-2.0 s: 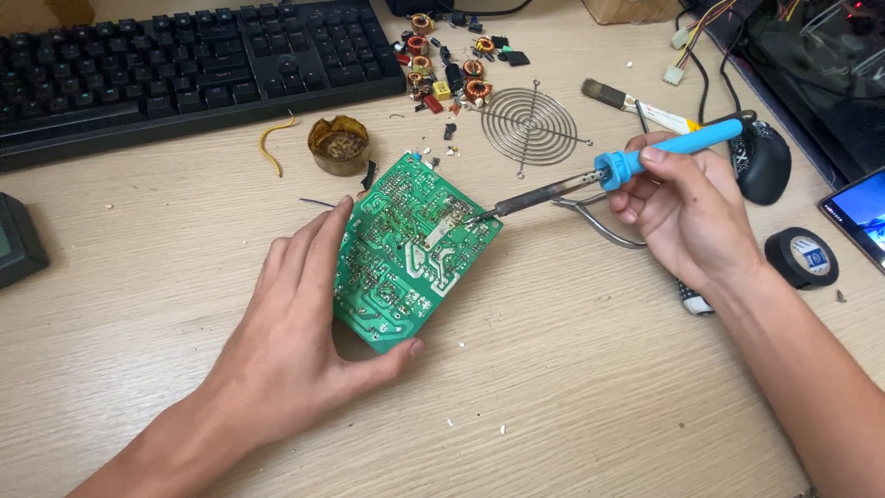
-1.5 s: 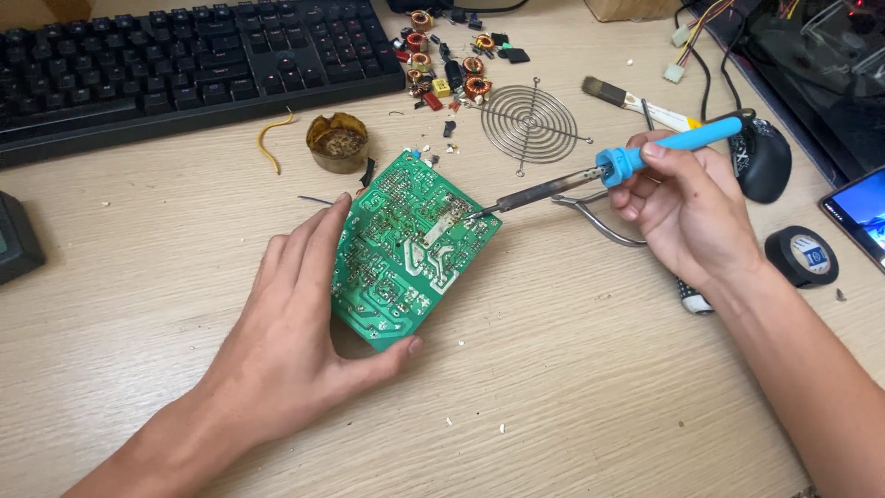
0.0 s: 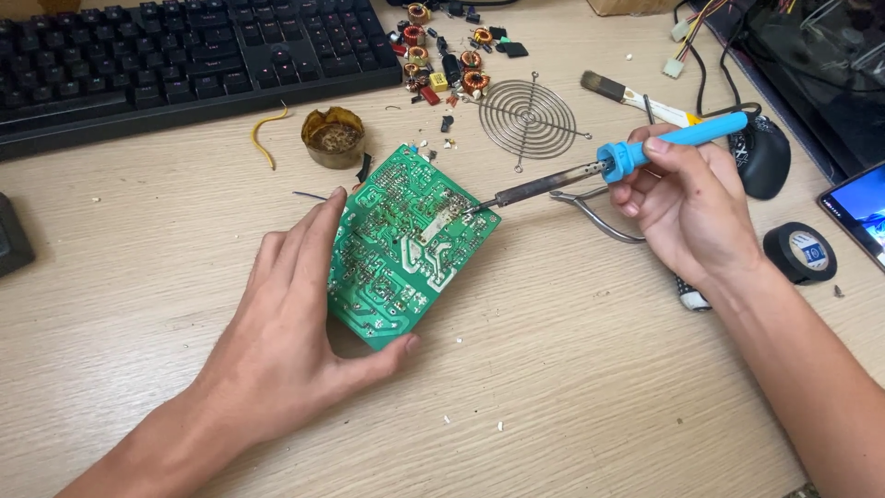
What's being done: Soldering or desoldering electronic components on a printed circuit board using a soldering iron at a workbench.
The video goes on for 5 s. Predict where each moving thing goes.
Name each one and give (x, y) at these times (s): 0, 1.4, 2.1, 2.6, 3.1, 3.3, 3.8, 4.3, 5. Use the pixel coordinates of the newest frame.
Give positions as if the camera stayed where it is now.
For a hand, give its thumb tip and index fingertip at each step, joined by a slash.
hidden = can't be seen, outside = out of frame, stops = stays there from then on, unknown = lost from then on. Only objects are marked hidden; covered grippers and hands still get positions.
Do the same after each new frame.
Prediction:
green printed circuit board: (405, 248) (405, 248) (405, 247) (405, 248) (404, 248) (404, 247) (404, 248) (405, 249) (414, 267)
left hand: (409, 345)/(340, 193) (408, 346)/(341, 191) (407, 346)/(342, 192) (408, 346)/(341, 192) (408, 346)/(341, 191) (407, 346)/(340, 192) (407, 346)/(339, 189) (408, 346)/(339, 192) (408, 366)/(355, 197)

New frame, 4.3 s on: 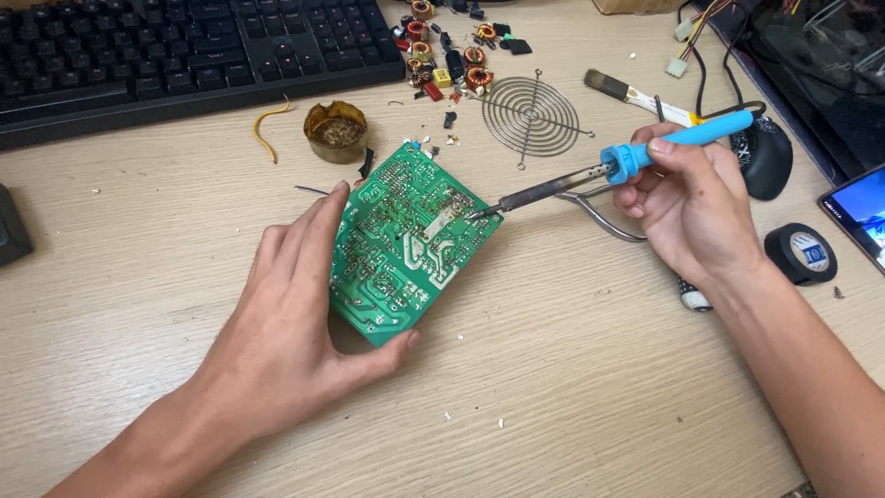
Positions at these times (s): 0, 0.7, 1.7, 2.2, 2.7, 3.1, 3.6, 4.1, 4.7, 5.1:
green printed circuit board: (408, 245) (418, 263) (423, 276) stops
blue-handled soldering iron: (619, 163) (630, 170) (628, 179) (629, 177) (631, 176) (628, 178) (631, 177) (630, 178) (633, 177) (625, 175)
left hand: (410, 343)/(343, 187) (410, 363)/(359, 192) (410, 378)/(373, 205) stops

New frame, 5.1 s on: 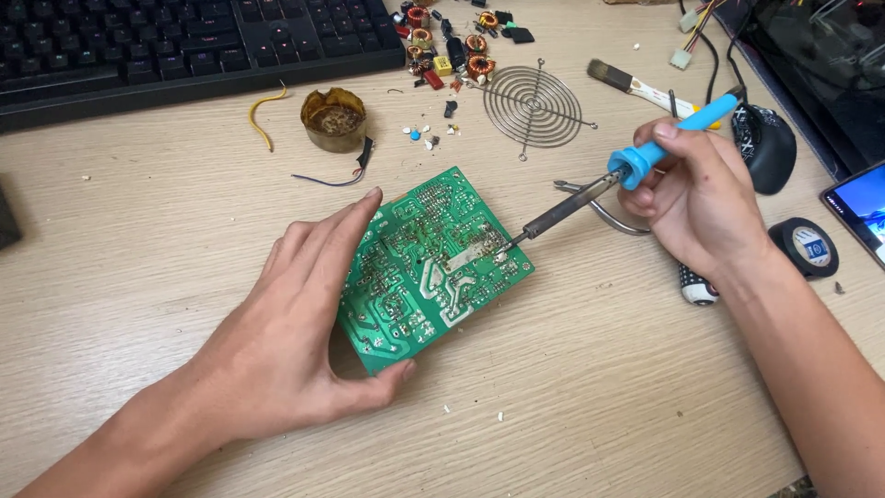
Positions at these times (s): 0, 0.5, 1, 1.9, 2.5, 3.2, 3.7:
green printed circuit board: (423, 268) (422, 269) (423, 269) (423, 283) (391, 348) stops
blue-handled soldering iron: (629, 167) (631, 164) (635, 168) (655, 140) (532, 154) (508, 105) hidden
left hand: (411, 374)/(375, 196) (411, 372)/(375, 196) (410, 372)/(375, 194) (416, 392)/(372, 197) (572, 42)/(535, 111) (475, 36)/(520, 49) unknown
right hand: (655, 126)/(645, 144) (663, 133)/(648, 140) (656, 137)/(652, 145) (696, 96)/(676, 132) (515, 99)/(531, 139) (597, 235)/(616, 231) (609, 228)/(609, 193)

